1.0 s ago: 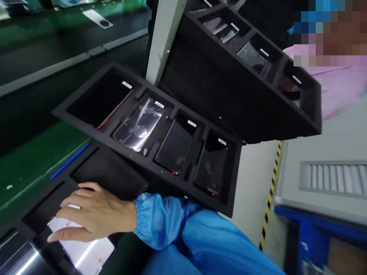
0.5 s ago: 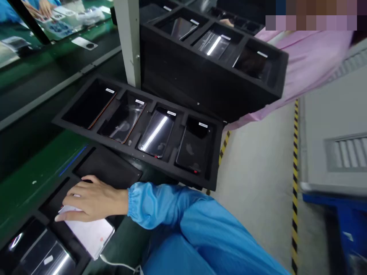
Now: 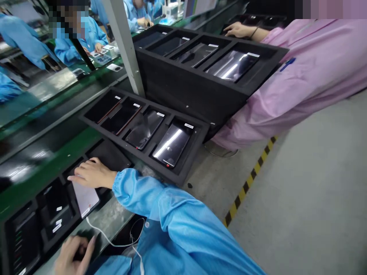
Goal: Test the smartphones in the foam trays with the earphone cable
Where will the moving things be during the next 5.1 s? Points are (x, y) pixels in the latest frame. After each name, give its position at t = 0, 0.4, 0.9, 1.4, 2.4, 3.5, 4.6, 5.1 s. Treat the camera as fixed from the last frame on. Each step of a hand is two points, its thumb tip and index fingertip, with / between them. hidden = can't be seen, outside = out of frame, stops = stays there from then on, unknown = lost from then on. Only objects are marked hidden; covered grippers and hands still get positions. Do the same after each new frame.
white earphone cable: (129, 244) (129, 244) (129, 244) (129, 244) (129, 244) (129, 244) (129, 244) (129, 253)
right hand: (70, 180)/(78, 178) (72, 175)/(76, 177) (90, 190)/(81, 173) (90, 191)/(81, 174) (94, 187)/(86, 172) (94, 189)/(86, 172) (90, 192)/(100, 187) (79, 224)/(98, 224)

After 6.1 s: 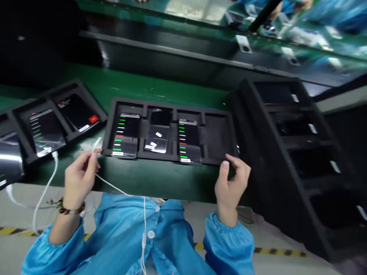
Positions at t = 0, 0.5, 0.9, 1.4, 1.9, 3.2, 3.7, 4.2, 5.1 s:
black foam tray with three phones: (172, 132) (172, 132) (170, 141) (166, 158) (166, 158) (175, 142) (172, 145) (174, 144) (175, 140)
blue pen: (204, 108) (204, 108) (204, 108) (204, 108) (245, 130) hidden (221, 178) (235, 175) (168, 168)
white earphone cable: (143, 200) (141, 199) (136, 197) (135, 197) (136, 198) (129, 196) (133, 198) (146, 207) (147, 221)
left hand: (96, 154)/(100, 152) (102, 153)/(110, 149) (97, 160)/(104, 159) (92, 156)/(94, 150) (93, 163)/(97, 157) (104, 158)/(93, 150) (114, 170)/(104, 165) (115, 164)/(102, 158) (120, 166)/(117, 157)
right hand: (226, 162)/(225, 156) (221, 158)/(223, 151) (233, 156)/(235, 158) (216, 126)/(215, 120) (221, 136)/(226, 130) unknown

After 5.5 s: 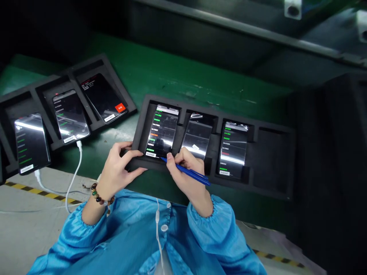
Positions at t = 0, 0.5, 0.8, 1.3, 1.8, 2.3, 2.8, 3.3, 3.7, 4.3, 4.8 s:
black foam tray with three phones: (216, 147) (215, 146) (214, 146) (208, 142) (205, 141) (201, 143) (174, 101) stops
black foam tray with four switched-off phones: (353, 160) (353, 160) (353, 160) (353, 160) (353, 160) (353, 160) outside outside outside (211, 158) (204, 157)
blue pen: (187, 171) (187, 170) (187, 170) (281, 197) (282, 199) (287, 203) outside (283, 247) outside (240, 225) (179, 199)
right hand: (168, 154)/(180, 170) (168, 154)/(181, 169) (169, 154)/(181, 169) (260, 170)/(266, 192) (259, 173)/(268, 194) (270, 176)/(267, 193) outside (267, 221)/(272, 224) outside (209, 188)/(206, 185) (150, 176)/(166, 192)

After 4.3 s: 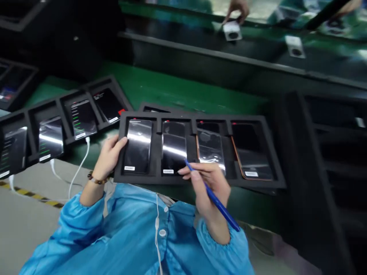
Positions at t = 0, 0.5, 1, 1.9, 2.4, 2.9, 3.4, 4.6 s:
black foam tray with four switched-off phones: (195, 150) (195, 149) (194, 149) (192, 149) (189, 150) (184, 150) (182, 148) (180, 149)
blue pen: (213, 197) (167, 181) (163, 184) (212, 185) (233, 187) (268, 191) (265, 190) (318, 203)
right hand: (190, 171)/(188, 168) (144, 165)/(156, 178) (144, 166)/(152, 178) (183, 169)/(200, 184) (203, 163)/(215, 179) (237, 166)/(252, 188) (237, 166)/(250, 188) (294, 171)/(295, 190)

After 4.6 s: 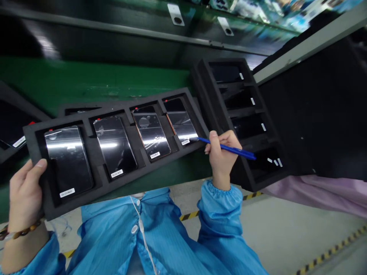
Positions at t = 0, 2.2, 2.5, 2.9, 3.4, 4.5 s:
black foam tray with three phones: (95, 108) (95, 108) (145, 133) (148, 144) (120, 108) (283, 118)
black foam tray with four switched-off phones: (129, 145) (258, 113) (258, 113) (258, 113) (258, 113) hidden
blue pen: (227, 148) (278, 211) (214, 150) (234, 160) (268, 184) (295, 208)
left hand: (58, 158)/(51, 161) (227, 184)/(217, 177) (75, 148)/(63, 141) (64, 149)/(69, 152) (1, 144)/(6, 148) (268, 173)/(254, 137)
right hand: (210, 131)/(215, 144) (246, 175)/(233, 179) (200, 143)/(207, 137) (222, 147)/(223, 144) (253, 169)/(258, 163) (263, 179)/(277, 188)

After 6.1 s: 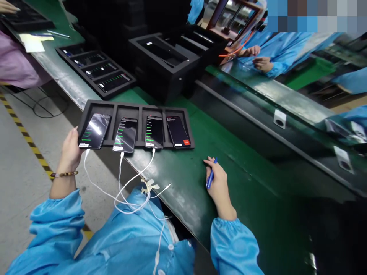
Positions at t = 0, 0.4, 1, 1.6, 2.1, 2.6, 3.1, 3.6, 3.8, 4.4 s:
black foam tray with four lit phones: (138, 128) (144, 127) (148, 126) (154, 126) stops
blue pen: (212, 173) (216, 162) stops
white charging cable: (126, 186) (126, 186) (142, 208) (152, 214) (145, 210) (167, 205) (172, 209) (169, 205) stops
left hand: (76, 128)/(84, 127) (83, 114)/(89, 117) (165, 146)/(166, 150) (172, 144)/(162, 159) (165, 141)/(158, 152) (200, 157)/(193, 160) (196, 153)/(195, 158) (149, 145)/(145, 132) (132, 137)/(128, 131) (99, 126)/(96, 122)
right hand: (207, 168)/(203, 163) (227, 163)/(226, 157) (183, 112)/(179, 118) (186, 115)/(185, 122) (186, 116)/(185, 123) (187, 117)/(185, 124) (188, 116)/(184, 124) (164, 131)/(161, 123) (151, 142)/(149, 134) (138, 148)/(130, 137)

